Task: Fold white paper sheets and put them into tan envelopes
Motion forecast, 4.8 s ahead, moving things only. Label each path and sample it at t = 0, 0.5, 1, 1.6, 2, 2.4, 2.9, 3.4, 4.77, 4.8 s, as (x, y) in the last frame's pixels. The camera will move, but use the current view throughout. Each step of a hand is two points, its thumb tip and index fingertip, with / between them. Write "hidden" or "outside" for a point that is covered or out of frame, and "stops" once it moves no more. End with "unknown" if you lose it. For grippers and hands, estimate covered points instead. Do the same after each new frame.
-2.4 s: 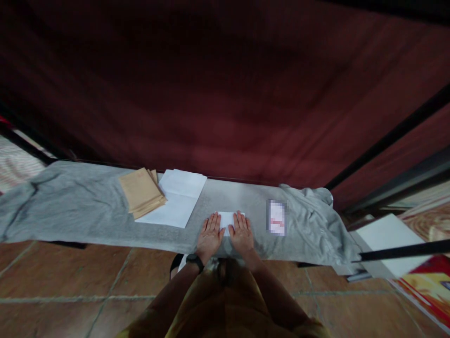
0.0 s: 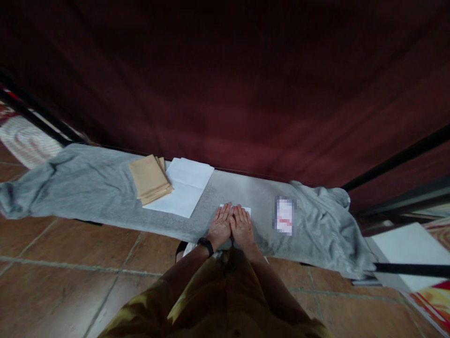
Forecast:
left hand: (229, 222)/(234, 208) (224, 221)/(223, 207) (233, 220)/(231, 208) (225, 221)/(224, 208) (220, 223)/(220, 210) (227, 225)/(227, 211) (223, 225)/(223, 212) (226, 225)/(225, 210) stops

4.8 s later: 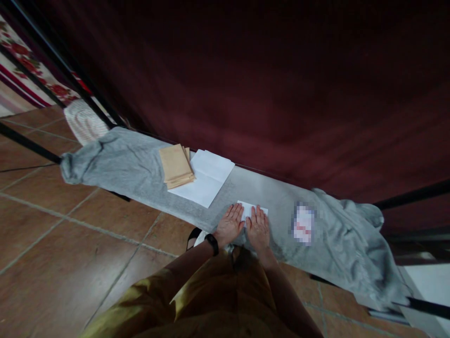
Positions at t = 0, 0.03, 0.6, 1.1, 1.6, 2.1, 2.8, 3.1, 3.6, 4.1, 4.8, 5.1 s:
left hand: (244, 223)/(244, 210) (245, 223)/(245, 210) (233, 216)/(234, 206) (234, 223)/(238, 212) (240, 229)/(244, 217) (240, 228)/(244, 217) (253, 221)/(252, 208) (245, 219)/(245, 204) (242, 219)/(241, 205) (232, 224)/(244, 222) (238, 230)/(246, 222) (238, 229)/(246, 223)

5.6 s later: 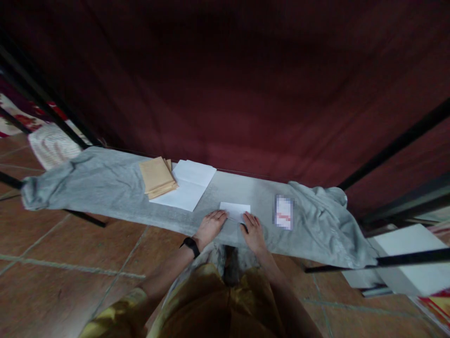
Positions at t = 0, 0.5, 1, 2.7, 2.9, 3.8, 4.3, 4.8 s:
tan envelope: (156, 174) (156, 174) (156, 174) (145, 181) (183, 206) (215, 217) (221, 225) (220, 227)
left hand: (221, 222)/(229, 217) (221, 207)/(221, 205) (220, 213)/(223, 206) (155, 193)/(150, 197) (204, 217)/(201, 222) (232, 242)/(230, 236) (230, 244)/(236, 213) (233, 241)/(238, 214)
right hand: (244, 225)/(242, 216) (249, 207)/(247, 210) (231, 213)/(231, 205) (236, 219)/(238, 210) (233, 218)/(235, 209) (237, 223)/(234, 219) (247, 228)/(244, 226) (247, 227)/(242, 224)

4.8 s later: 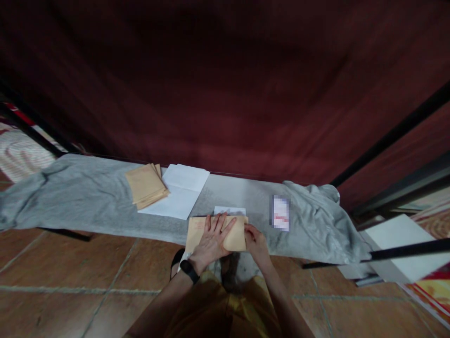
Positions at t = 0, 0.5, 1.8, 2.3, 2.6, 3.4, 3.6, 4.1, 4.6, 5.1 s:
folded white paper sheet: (230, 212) (230, 212) (230, 212) (232, 217) (230, 218) (235, 212) (237, 208) (230, 223) (234, 221) (237, 222)
tan envelope: (217, 234) (221, 238) (220, 239) (200, 229) (187, 232) (187, 231) (186, 231) (189, 232) (209, 229) (211, 228)
left hand: (231, 248)/(234, 220) (228, 258)/(235, 228) (221, 257)/(231, 228) (199, 245)/(203, 216) (185, 249)/(188, 220) (184, 249)/(187, 218) (185, 249)/(188, 217) (188, 249)/(192, 218) (206, 248)/(209, 215) (206, 247)/(212, 215)

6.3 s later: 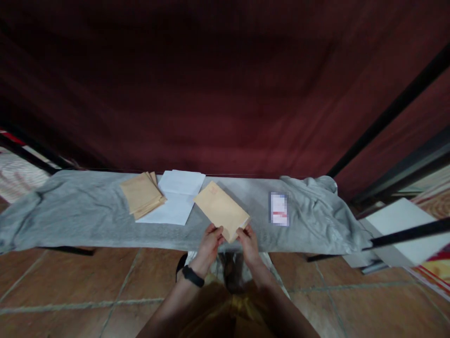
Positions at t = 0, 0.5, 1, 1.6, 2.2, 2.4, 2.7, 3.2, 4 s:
smartphone with lit screen: (279, 209) (279, 209) (279, 207) (284, 209) (295, 211) stops
left hand: (226, 228)/(224, 224) (217, 223)/(214, 213) (216, 223)/(214, 213) (217, 223)/(215, 212) (217, 222)/(217, 213) (216, 222)/(216, 211) (226, 222)/(226, 211) (223, 223)/(220, 211) (228, 202)/(226, 194)
right hand: (236, 229)/(235, 225) (278, 210)/(287, 209) (272, 206)/(285, 208) (277, 209)/(291, 206) (241, 220)/(241, 210) (227, 228)/(226, 216) (229, 228)/(227, 217) (237, 228)/(235, 215) (241, 228)/(236, 217)

